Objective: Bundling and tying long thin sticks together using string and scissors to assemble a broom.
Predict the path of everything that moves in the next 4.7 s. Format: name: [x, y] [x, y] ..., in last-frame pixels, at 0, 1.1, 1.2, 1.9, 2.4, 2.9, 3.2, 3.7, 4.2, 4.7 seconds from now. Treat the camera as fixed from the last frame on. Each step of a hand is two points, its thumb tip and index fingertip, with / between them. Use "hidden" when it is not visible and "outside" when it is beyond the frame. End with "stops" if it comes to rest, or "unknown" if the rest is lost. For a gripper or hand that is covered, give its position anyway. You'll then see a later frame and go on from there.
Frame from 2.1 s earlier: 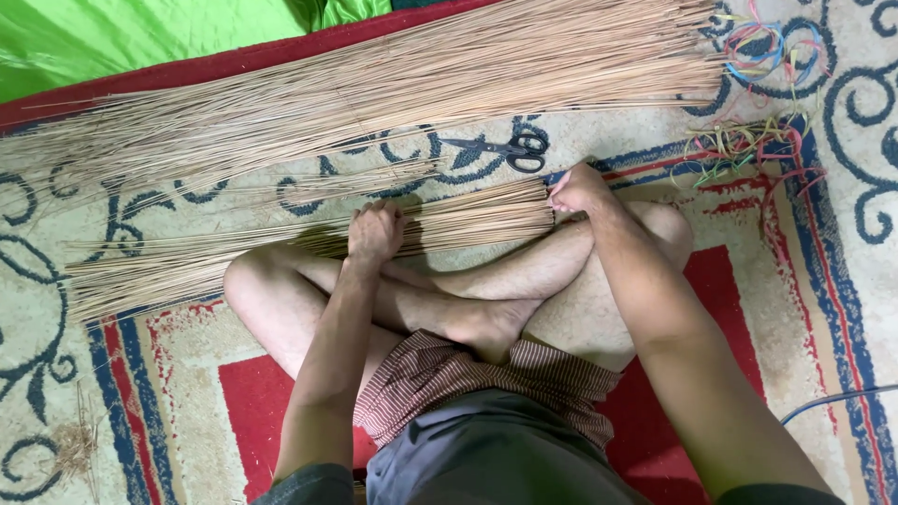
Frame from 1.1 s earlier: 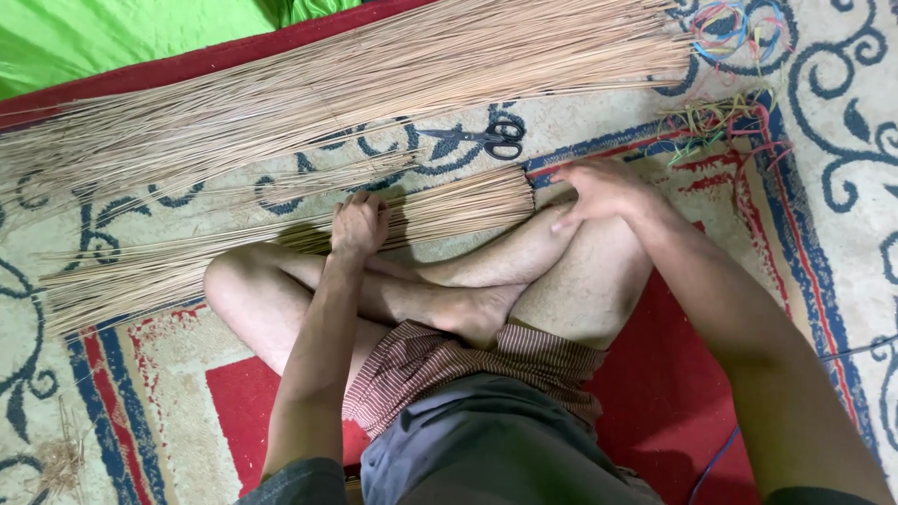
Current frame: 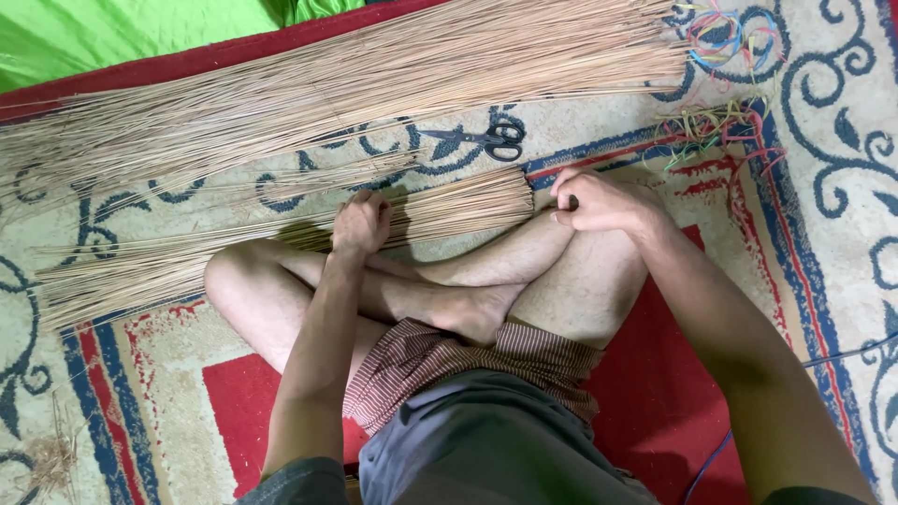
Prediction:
left hand: [388, 210]/[384, 210] [387, 213]/[385, 211] [388, 215]/[385, 212] [554, 246]/[561, 224] [568, 262]/[576, 218] [405, 235]/[387, 191] [410, 222]/[396, 195] stops
right hand: [561, 222]/[565, 217] [560, 225]/[563, 217] [557, 237]/[556, 222] [588, 153]/[583, 154] [569, 162]/[572, 157] [547, 189]/[545, 180] [551, 187]/[550, 190] [544, 192]/[541, 186] [543, 184]/[533, 178] [544, 189]/[529, 169]

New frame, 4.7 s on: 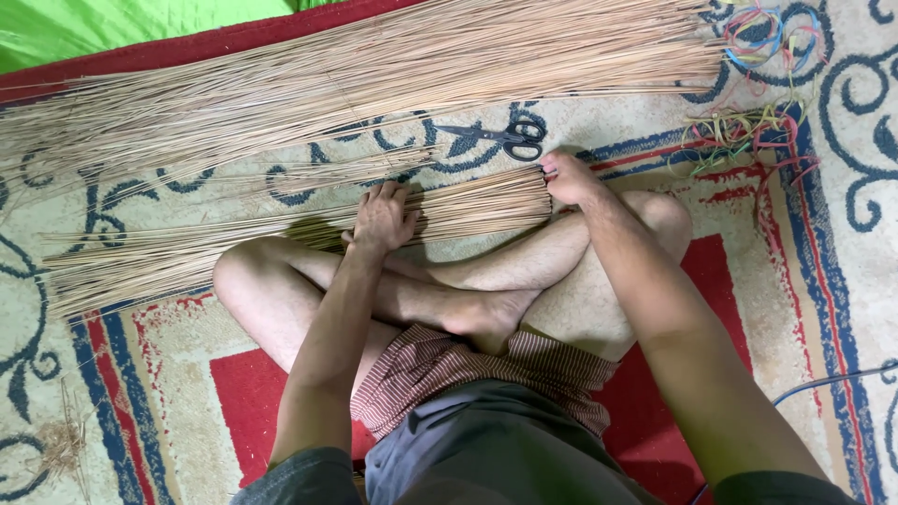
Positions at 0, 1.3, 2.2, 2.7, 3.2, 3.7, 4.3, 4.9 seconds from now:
single long thin stick: hidden hidden hidden hidden hidden [402, 145] [410, 188] [405, 194]
left hand: [418, 213]/[407, 190] [404, 177]/[392, 154] [410, 151]/[387, 134] [369, 137]/[370, 125] [364, 125]/[362, 123] [413, 147]/[416, 142] [390, 197]/[391, 193] [388, 201]/[387, 199]
right hand: [556, 186]/[542, 164] [552, 167]/[550, 157] [543, 171]/[538, 159] [508, 168]/[503, 157] [504, 172]/[501, 162] [483, 162]/[481, 128] [495, 180]/[496, 177] [502, 184]/[504, 181]

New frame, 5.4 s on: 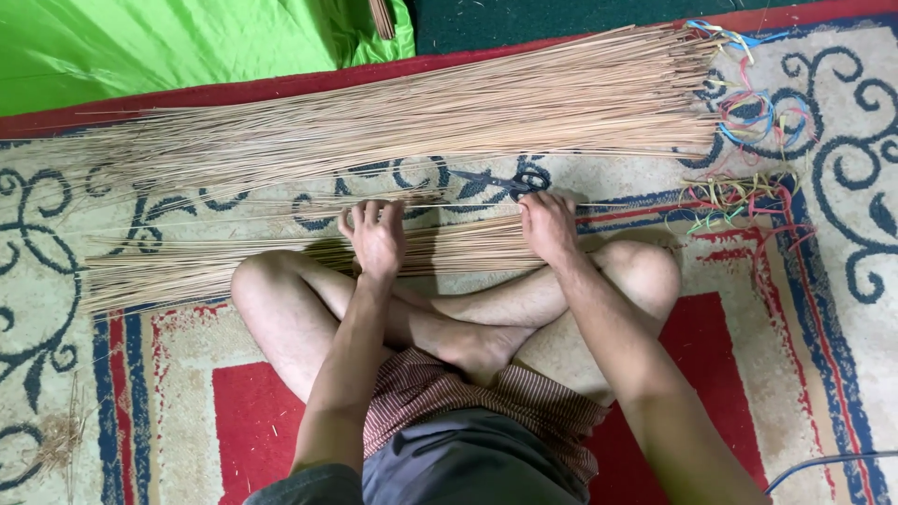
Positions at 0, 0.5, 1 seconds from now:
single long thin stick: [418, 206] [378, 234] [365, 226]
left hand: [398, 209]/[400, 205] [438, 233]/[439, 234] [439, 222]/[437, 223]
right hand: [521, 209]/[523, 207] [501, 232]/[501, 231] [504, 227]/[502, 228]

